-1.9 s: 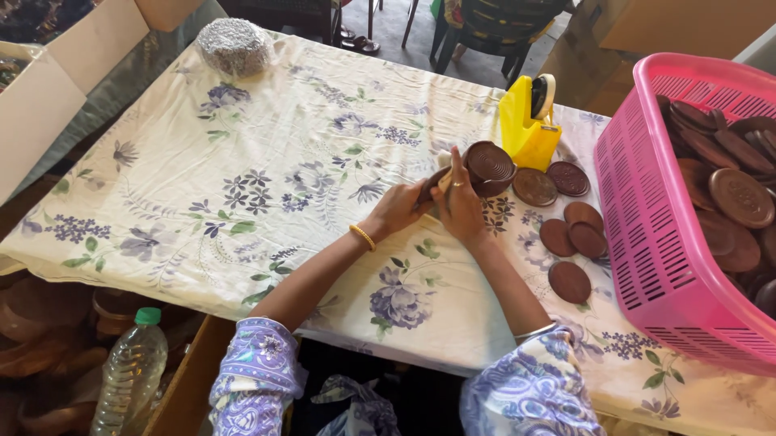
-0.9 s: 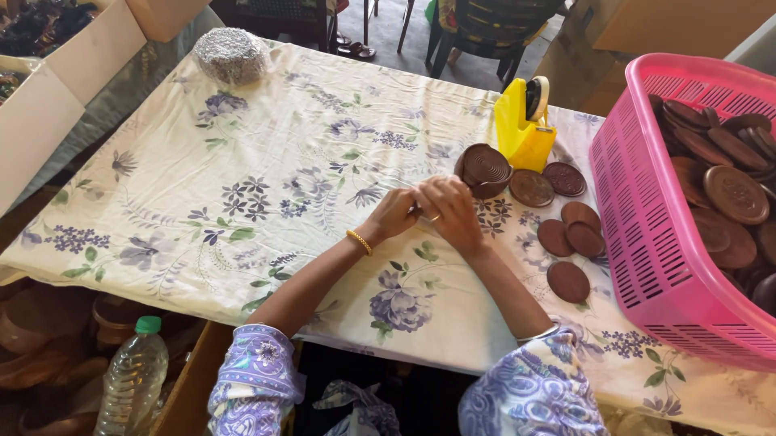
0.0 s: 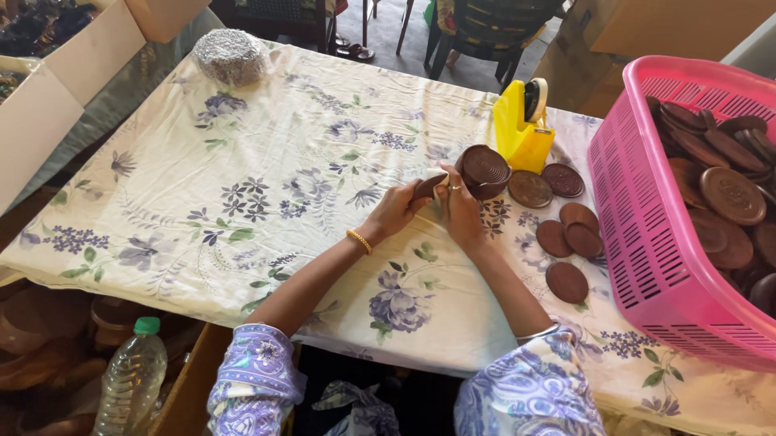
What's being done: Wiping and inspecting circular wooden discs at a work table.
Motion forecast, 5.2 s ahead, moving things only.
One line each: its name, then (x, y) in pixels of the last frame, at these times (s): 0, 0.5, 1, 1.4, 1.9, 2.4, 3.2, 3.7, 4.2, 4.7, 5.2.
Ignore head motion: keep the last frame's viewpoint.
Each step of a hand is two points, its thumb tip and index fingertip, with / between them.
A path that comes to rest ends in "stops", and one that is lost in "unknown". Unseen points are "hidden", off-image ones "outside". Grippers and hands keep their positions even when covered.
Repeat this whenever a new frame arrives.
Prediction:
round brown wooden disc: (428, 188) (427, 184) (414, 200) (423, 191) (430, 186) (417, 203) (426, 187) (409, 206) (410, 202) (426, 185) (416, 203)
small beige wiping cloth: (441, 188) (441, 184) (428, 170) (433, 171) (445, 185) (423, 181) (443, 182) (413, 192) (419, 178) (443, 188) (415, 184)
left hand: (430, 198)/(424, 189) (429, 196)/(424, 186) (422, 200)/(417, 200) (427, 199)/(421, 196) (428, 200)/(421, 194) (423, 207)/(412, 215) (430, 199)/(423, 195) (417, 206)/(418, 205) (411, 202)/(415, 200) (427, 191)/(427, 183) (423, 207)/(425, 198)
right hand: (439, 186)/(444, 164) (439, 180)/(438, 163) (431, 194)/(419, 172) (440, 185)/(439, 161) (447, 180)/(450, 167) (425, 193)/(422, 173) (442, 180)/(445, 168) (419, 199)/(419, 185) (418, 199)/(408, 174) (445, 180)/(447, 177) (420, 198)/(419, 173)

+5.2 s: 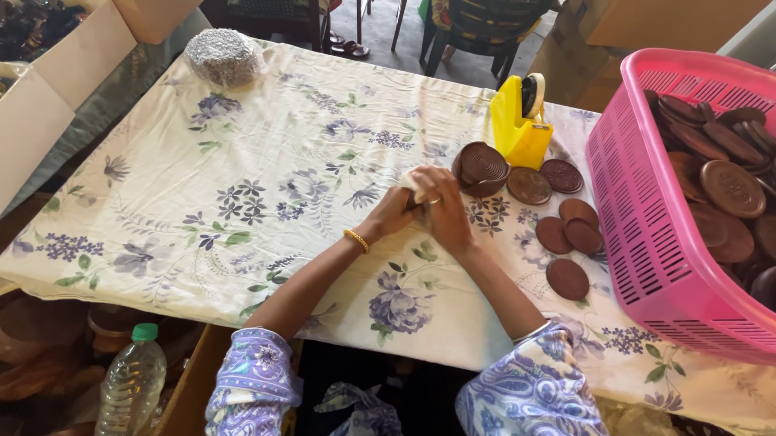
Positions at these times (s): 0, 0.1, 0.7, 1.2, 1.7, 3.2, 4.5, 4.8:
round brown wooden disc: (413, 202) (421, 191) (399, 173) (423, 189) (410, 176) (423, 199) (420, 203) (419, 193)
small beige wiping cloth: (411, 184) (429, 168) (421, 181) (440, 174) hidden (427, 196) (424, 196) (420, 188)
left hand: (421, 207)/(422, 198) (426, 208)/(417, 205) (401, 168)/(407, 166) (401, 172)/(436, 173) (393, 165)/(426, 167) unknown
right hand: (417, 198)/(415, 173) (434, 181)/(435, 160) (416, 200)/(431, 171) (438, 179)/(447, 173) (412, 205)/(409, 171) (429, 213)/(429, 191) (430, 215)/(423, 190) (443, 190)/(445, 167)

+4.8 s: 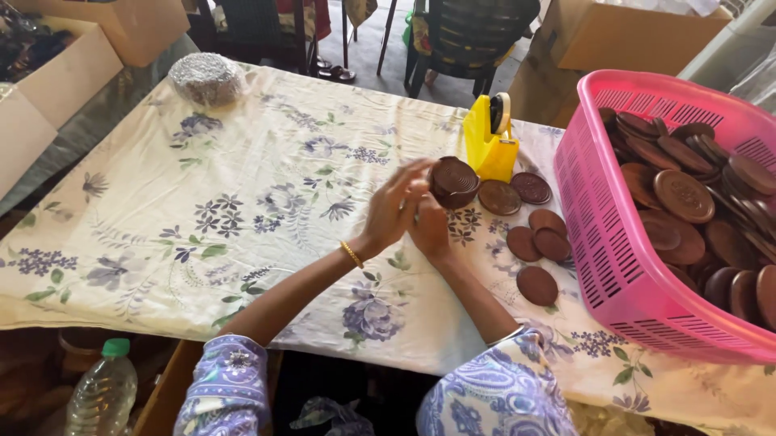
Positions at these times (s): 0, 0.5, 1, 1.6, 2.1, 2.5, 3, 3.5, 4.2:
round brown wooden disc: (390, 205) (389, 189) (401, 192) (393, 196) (390, 191) (383, 189) (389, 189) (378, 183) (382, 182)
small beige wiping cloth: (389, 200) (378, 184) hidden hidden hidden (387, 185) (400, 185) (380, 195) (376, 191)
left hand: (428, 193)/(436, 175) (359, 181)/(398, 181) (365, 183)/(407, 183) (371, 177)/(405, 183) (369, 180)/(400, 184) (361, 179)/(397, 180) (359, 176)/(395, 175) (352, 180)/(385, 178) (361, 182)/(383, 182)
right hand: (410, 202)/(412, 180) (381, 226)/(378, 187) (383, 226)/(381, 189) (384, 212)/(394, 173) (380, 221)/(387, 183) (383, 215)/(388, 179) (382, 210)/(395, 170) (381, 216)/(377, 188) (390, 210)/(376, 201)

